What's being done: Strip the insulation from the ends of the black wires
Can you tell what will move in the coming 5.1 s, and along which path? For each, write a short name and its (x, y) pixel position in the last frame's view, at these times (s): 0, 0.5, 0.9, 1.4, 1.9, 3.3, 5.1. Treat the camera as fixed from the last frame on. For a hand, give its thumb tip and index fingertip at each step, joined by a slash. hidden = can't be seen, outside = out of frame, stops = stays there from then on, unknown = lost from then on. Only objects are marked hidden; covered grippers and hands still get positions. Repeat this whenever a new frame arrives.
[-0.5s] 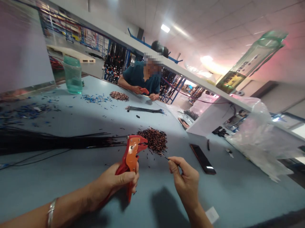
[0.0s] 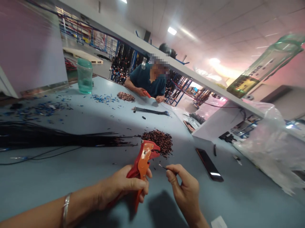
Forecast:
orange and red wire stripper: (142, 166) (144, 166) (147, 172) (156, 203) (156, 197) (153, 192) (125, 160)
black wire piece: (165, 168) (163, 174) (162, 173) (157, 180) hidden hidden hidden
left hand: (147, 183)/(150, 176) (143, 195)/(152, 175) (146, 194)/(151, 185) (140, 195)/(152, 186) (139, 192)/(152, 180) (140, 188)/(139, 198) (135, 155)/(135, 161)
right hand: (170, 170)/(166, 171) (168, 176)/(163, 176) (166, 177)/(162, 175) (158, 179)/(158, 183) (157, 186)/(158, 189) (150, 199)/(154, 202) (99, 160)/(89, 157)

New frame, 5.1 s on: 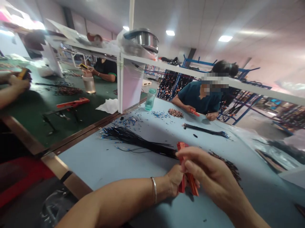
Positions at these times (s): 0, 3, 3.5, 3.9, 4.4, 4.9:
orange and red wire stripper: (186, 170) hidden (205, 194) (233, 194) (227, 198) (229, 201)
right hand: (186, 161)/(179, 157) (224, 193)/(215, 183) outside/(204, 204) (212, 217)/(208, 189) (210, 198)/(205, 193) (212, 202)/(206, 198)

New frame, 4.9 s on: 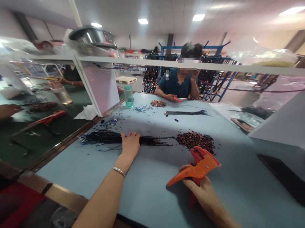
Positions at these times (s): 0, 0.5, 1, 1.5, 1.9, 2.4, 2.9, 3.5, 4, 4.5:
orange and red wire stripper: (196, 171) (198, 171) (197, 172) (196, 170) (195, 170) (194, 170) (194, 171) (193, 171) (192, 171) (190, 171)
left hand: (136, 137)/(140, 139) (138, 137)/(140, 138) (138, 134)/(140, 135) (137, 139)/(136, 139) (133, 144)/(132, 140) (135, 145)/(138, 147) (136, 144)/(138, 146) (134, 131)/(137, 132) (128, 126)/(132, 122) (155, 141)/(155, 144)
right hand: (183, 175)/(180, 174) (183, 176)/(180, 175) (182, 176)/(179, 176) (182, 176)/(179, 179) (182, 177)/(179, 177) (181, 177)/(178, 179) (181, 178)/(179, 181) (181, 178)/(178, 179) stops

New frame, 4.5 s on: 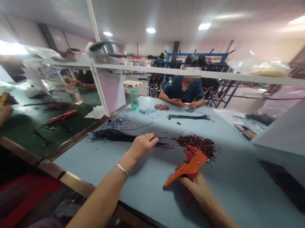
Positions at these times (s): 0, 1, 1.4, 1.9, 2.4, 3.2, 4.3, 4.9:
orange and red wire stripper: (188, 168) (206, 169) (205, 168) (209, 168) (214, 175) (201, 172) stops
black wire with blue terminal: hidden (64, 154) (124, 181) (140, 188) (134, 175) (145, 181) (106, 154) (107, 153)
left hand: (157, 139)/(157, 142) (45, 139)/(44, 138) (141, 210)/(139, 217) (142, 181)/(147, 183) (148, 211)/(147, 212) (123, 151)/(128, 150) (127, 159)/(124, 163) (126, 158)/(128, 161)
right hand: (178, 174)/(176, 176) (195, 175)/(195, 163) (194, 175)/(193, 164) (200, 171)/(197, 162) (194, 178)/(195, 169) (191, 176)/(189, 169) stops

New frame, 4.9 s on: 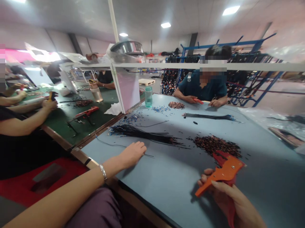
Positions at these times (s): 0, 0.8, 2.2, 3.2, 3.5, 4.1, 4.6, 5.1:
orange and red wire stripper: (222, 175) (225, 172) (203, 164) (221, 174) (214, 175) (214, 176) (216, 174) (217, 174)
black wire with blue terminal: (124, 146) (160, 152) (151, 166) (154, 158) (153, 155) (151, 156) (153, 156) (152, 160)
left hand: (140, 152)/(142, 155) (196, 156)/(196, 158) (205, 156)/(201, 158) (193, 152)/(195, 154) (192, 151)/(195, 154) (194, 154)/(197, 157) (195, 153)/(196, 158) (200, 163)/(202, 168)
right hand: (212, 178)/(208, 172) (223, 175)/(215, 167) (212, 179)/(207, 159) (219, 178)/(210, 164) (212, 183)/(202, 169) (211, 186)/(202, 171) (212, 183)/(204, 170) (212, 178)/(207, 175)

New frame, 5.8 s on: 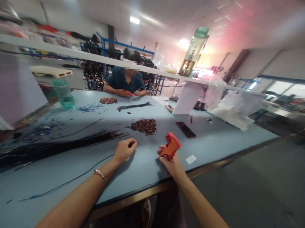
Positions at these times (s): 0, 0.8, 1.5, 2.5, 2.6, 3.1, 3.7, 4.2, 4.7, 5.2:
orange and red wire stripper: (170, 149) (167, 148) (151, 153) (151, 144) (152, 143) (163, 132) (164, 133) (151, 145) stops
black wire with blue terminal: (87, 172) (84, 174) (93, 170) hidden hidden (115, 160) (111, 164) (115, 161) stops
left hand: (136, 143)/(137, 146) (137, 144)/(137, 146) (140, 141)/(139, 143) (147, 132)/(144, 135) (147, 131)/(146, 135) (152, 135)/(149, 137) (153, 135)/(150, 138) (156, 139)/(153, 141) (156, 140)/(154, 140) (156, 141)/(155, 140)
right hand: (160, 158)/(160, 148) (159, 156)/(157, 151) (160, 153)/(154, 145) (159, 144)/(154, 137) (159, 144)/(154, 136) (161, 140)/(157, 138) (159, 141)/(159, 139) (158, 147)/(154, 141) stops

